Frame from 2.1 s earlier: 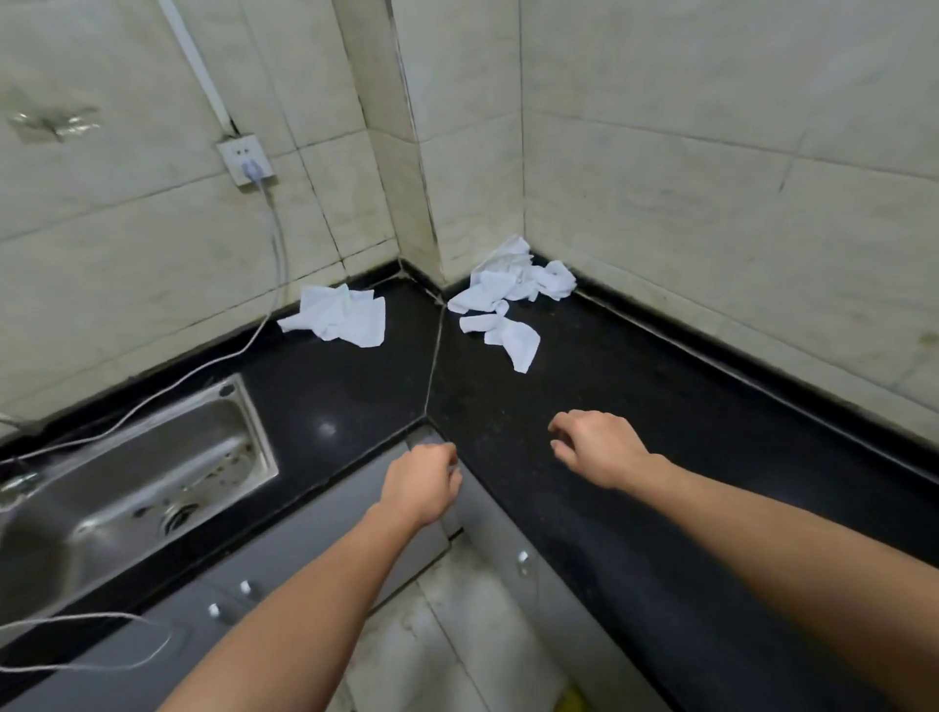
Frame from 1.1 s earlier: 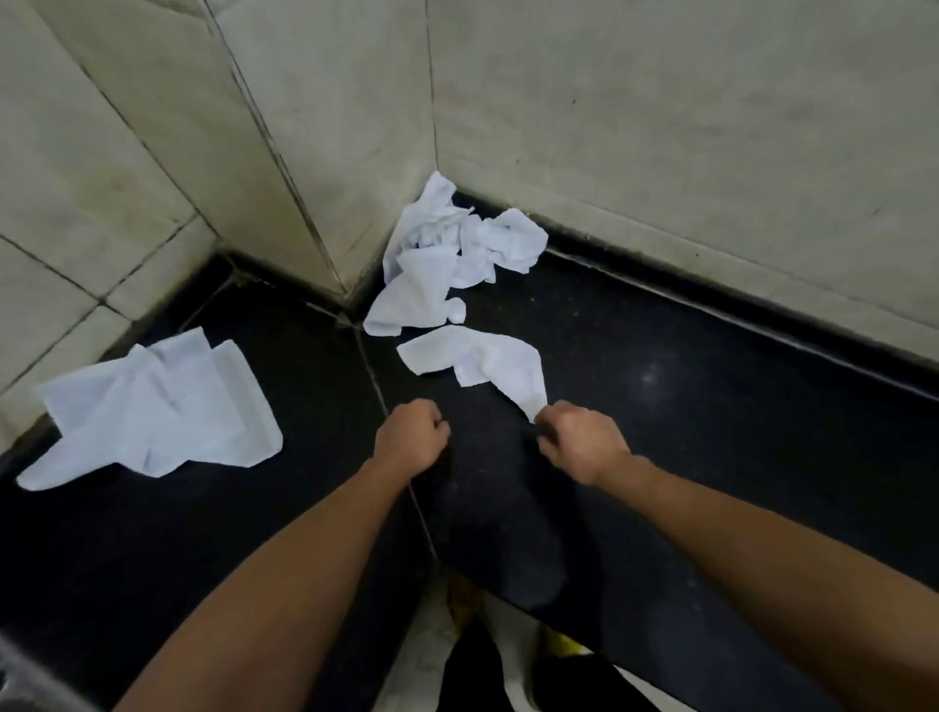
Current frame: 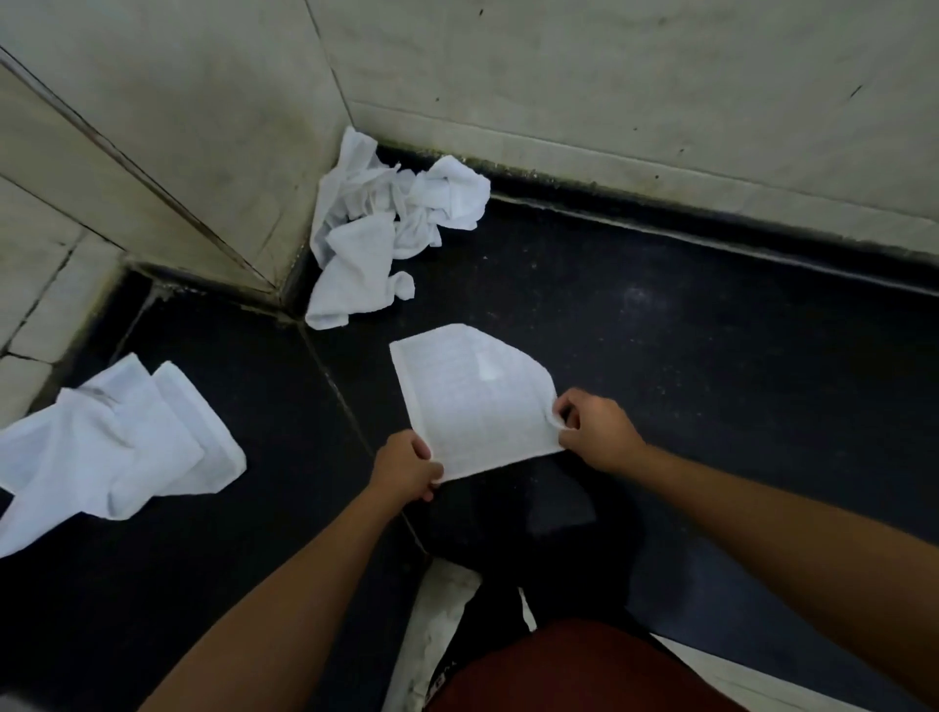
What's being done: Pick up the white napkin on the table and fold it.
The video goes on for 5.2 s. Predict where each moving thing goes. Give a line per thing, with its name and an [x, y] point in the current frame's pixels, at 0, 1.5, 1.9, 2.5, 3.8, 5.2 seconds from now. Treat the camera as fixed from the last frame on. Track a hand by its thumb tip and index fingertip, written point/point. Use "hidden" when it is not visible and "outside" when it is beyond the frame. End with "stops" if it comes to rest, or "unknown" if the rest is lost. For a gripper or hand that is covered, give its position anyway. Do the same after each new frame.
white napkin: [474, 402] [483, 426] [483, 420] [483, 416] [498, 429] [494, 417]
left hand: [434, 474]/[425, 460] [459, 448]/[433, 405] [460, 449]/[433, 407] [465, 518]/[470, 505] [411, 424]/[419, 421] [448, 459]/[451, 462]
right hand: [567, 439]/[559, 418] [500, 369]/[511, 372] [552, 352]/[542, 332] [580, 486]/[568, 465] [574, 393]/[575, 394] [536, 438]/[535, 432]

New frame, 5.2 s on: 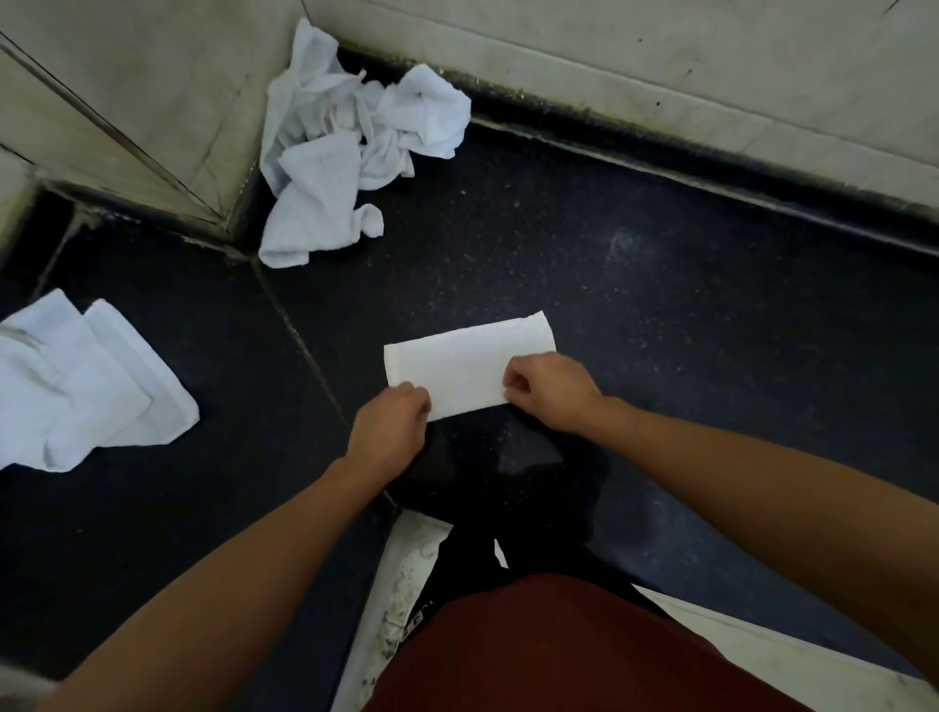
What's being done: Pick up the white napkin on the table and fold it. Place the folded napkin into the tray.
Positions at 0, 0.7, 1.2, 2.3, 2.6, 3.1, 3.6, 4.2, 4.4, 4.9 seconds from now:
white napkin: [468, 366] [473, 372] [431, 380] [426, 377] [427, 378] [429, 377] [447, 384] [873, 482] outside outside
left hand: [418, 408]/[421, 411] [400, 406]/[402, 370] [354, 403]/[351, 379] [402, 408]/[391, 357] [406, 407]/[393, 356] [401, 406]/[386, 362] [358, 387]/[358, 364] [705, 396]/[696, 373] outside outside
right hand: [511, 388]/[510, 382] [531, 352]/[548, 343] [442, 363]/[455, 352] [441, 342]/[438, 336] [476, 410]/[474, 409] [429, 358]/[442, 329] [444, 362]/[445, 354] [905, 477]/[904, 457] outside outside

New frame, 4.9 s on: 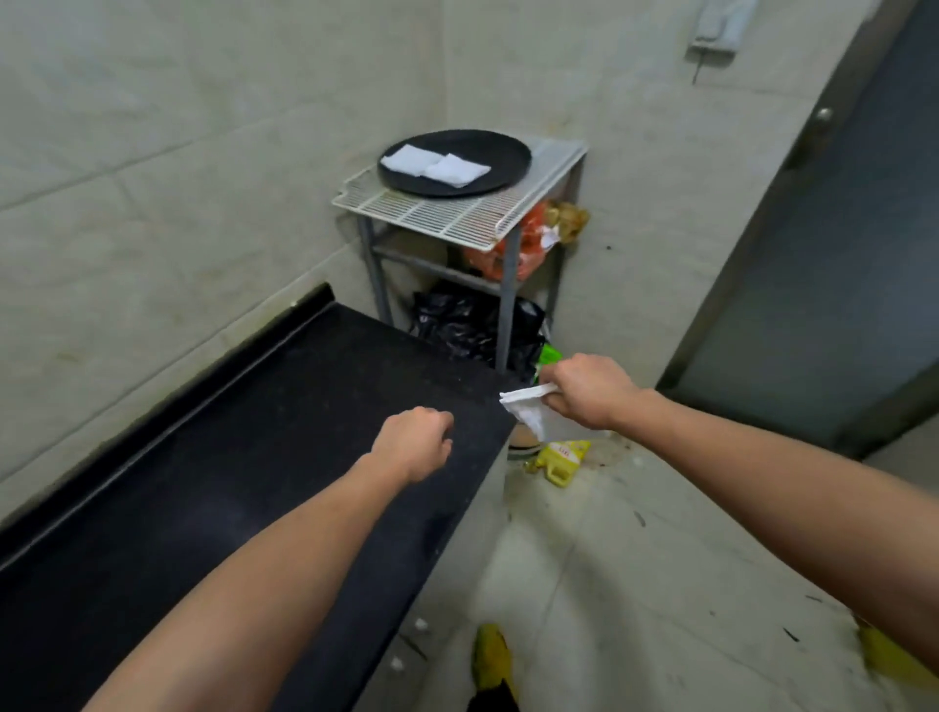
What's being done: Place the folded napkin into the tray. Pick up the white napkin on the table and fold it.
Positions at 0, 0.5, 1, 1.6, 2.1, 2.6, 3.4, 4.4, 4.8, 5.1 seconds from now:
white napkin: [537, 413] [614, 240] [570, 130] [470, 83] [442, 116] [437, 128] [440, 122] [491, 103] hidden hidden
left hand: [451, 434]/[445, 428] [526, 243]/[520, 245] [480, 181]/[476, 188] [424, 166]/[409, 170] [422, 169]/[408, 171] [421, 168]/[409, 173] [433, 158]/[435, 165] [450, 321]/[443, 331] [530, 589]/[518, 605] outside
right hand: [545, 393]/[547, 389] [631, 219]/[633, 220] [560, 115]/[556, 116] [447, 95]/[453, 94] [423, 125]/[422, 125] [422, 141]/[421, 139] [434, 136]/[427, 134] [429, 235]/[417, 237] [448, 451]/[436, 459] outside

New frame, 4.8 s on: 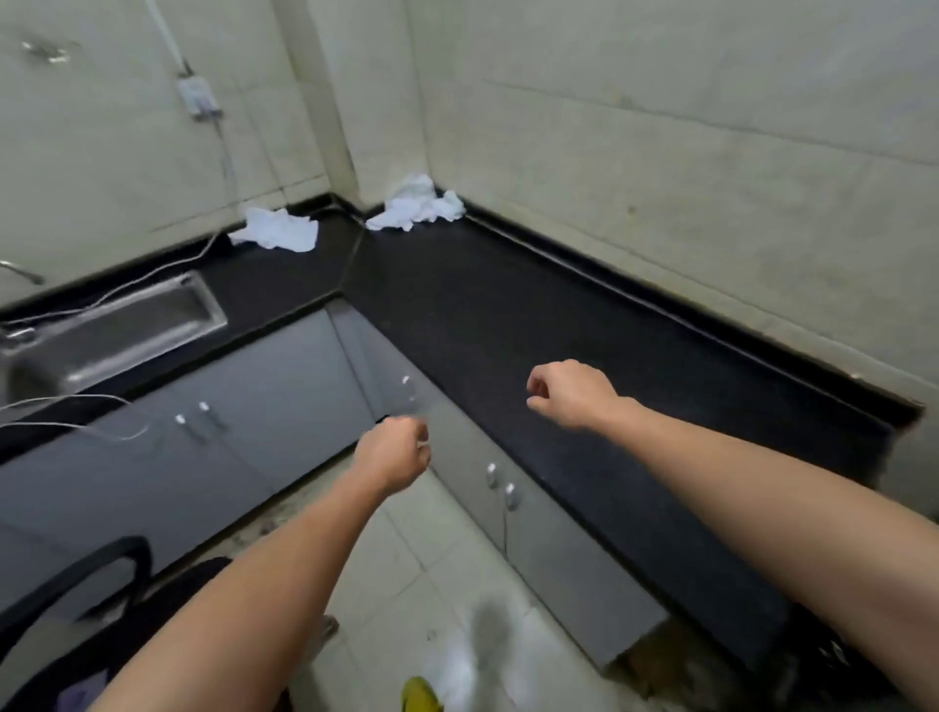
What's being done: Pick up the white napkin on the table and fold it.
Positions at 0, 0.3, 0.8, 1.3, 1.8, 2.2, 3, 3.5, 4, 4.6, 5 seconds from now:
white napkin: [264, 228] [264, 228] [264, 228] [264, 228] [264, 228] [264, 228] [240, 241] [268, 275] [275, 285] [272, 279] [268, 271]
left hand: [423, 440]/[421, 439] [278, 404]/[280, 403] [279, 319]/[281, 322] [279, 254]/[280, 259] [233, 241]/[235, 245] [222, 262]/[223, 267] [215, 264]/[217, 268] [232, 276]/[231, 276] [237, 280]/[237, 277] [232, 271]/[221, 275] [247, 273]/[240, 286]
right hand: [531, 398]/[529, 394] [374, 363]/[377, 361] [356, 293]/[361, 291] [341, 249]/[346, 249] [287, 234]/[292, 234] [269, 236]/[274, 236] [247, 237]/[248, 235] [276, 279]/[283, 281] [283, 265]/[285, 266] [287, 249]/[295, 249] [289, 275]/[297, 277]

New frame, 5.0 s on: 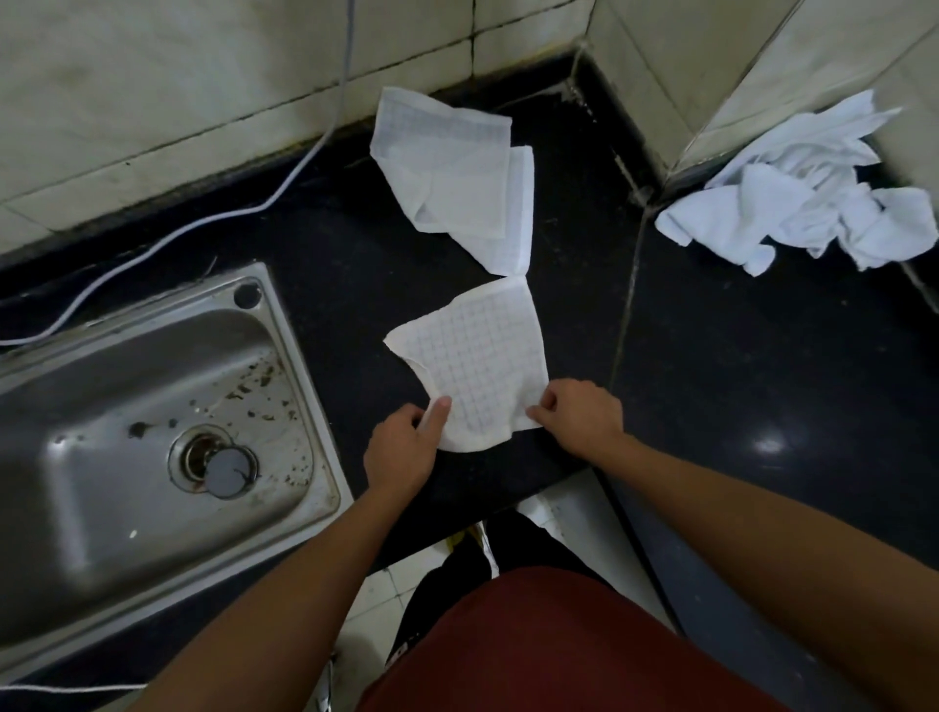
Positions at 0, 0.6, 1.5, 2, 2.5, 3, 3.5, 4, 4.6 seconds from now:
white napkin: [477, 363] [466, 396] [465, 387] [467, 386] [469, 401] [475, 382] [470, 369] stops
left hand: [445, 399]/[428, 437] [393, 387]/[380, 384] [446, 432]/[437, 428] [436, 483]/[437, 468] [444, 473]/[436, 466] [393, 391]/[396, 401] [393, 362]/[382, 363] [414, 419]/[414, 426] [408, 412]/[404, 372]
right hand: [530, 404]/[545, 408] [535, 386]/[538, 376] [519, 427]/[518, 410] [543, 461]/[536, 434] [547, 465]/[563, 460] [542, 355]/[543, 353] [527, 323]/[538, 313] [540, 386]/[543, 388] [521, 345]/[532, 337]

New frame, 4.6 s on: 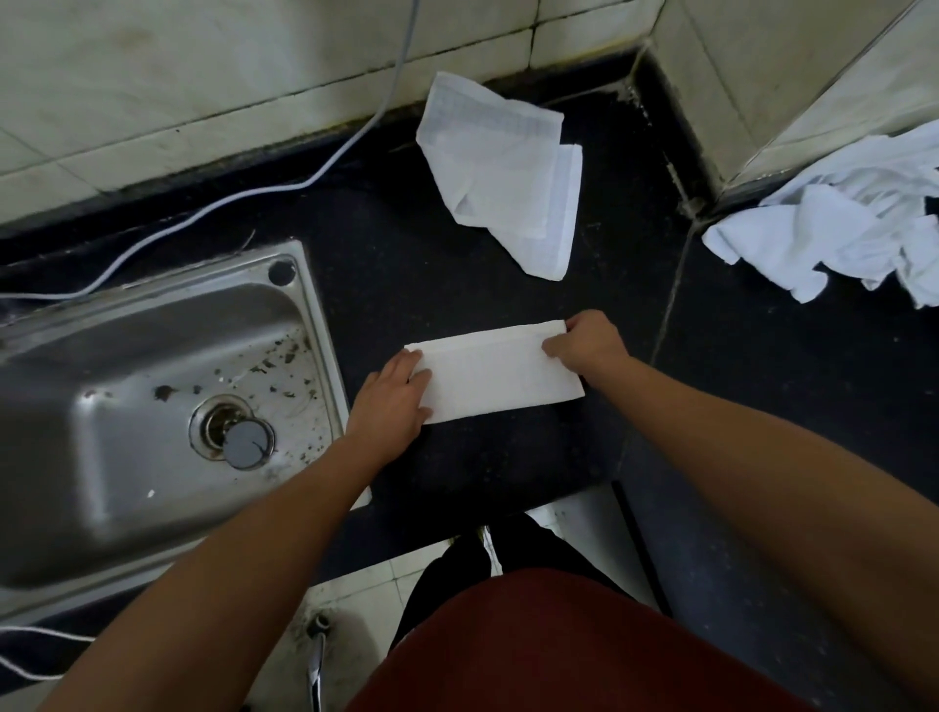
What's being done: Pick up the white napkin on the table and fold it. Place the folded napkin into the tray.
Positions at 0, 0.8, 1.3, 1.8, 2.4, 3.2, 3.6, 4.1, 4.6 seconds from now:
white napkin: [494, 371] [447, 379] [436, 379] [448, 376] [452, 374] [885, 679] outside outside outside
left hand: [428, 405]/[426, 365] [338, 413]/[331, 393] [410, 410]/[410, 375] [422, 412]/[418, 373] [364, 406]/[364, 396] [768, 550]/[763, 525] outside outside outside
right hand: [547, 348]/[559, 341] [403, 376]/[423, 361] [465, 382]/[459, 376] [449, 348]/[453, 318] [449, 359]/[459, 347] [922, 708]/[934, 680] outside outside unknown

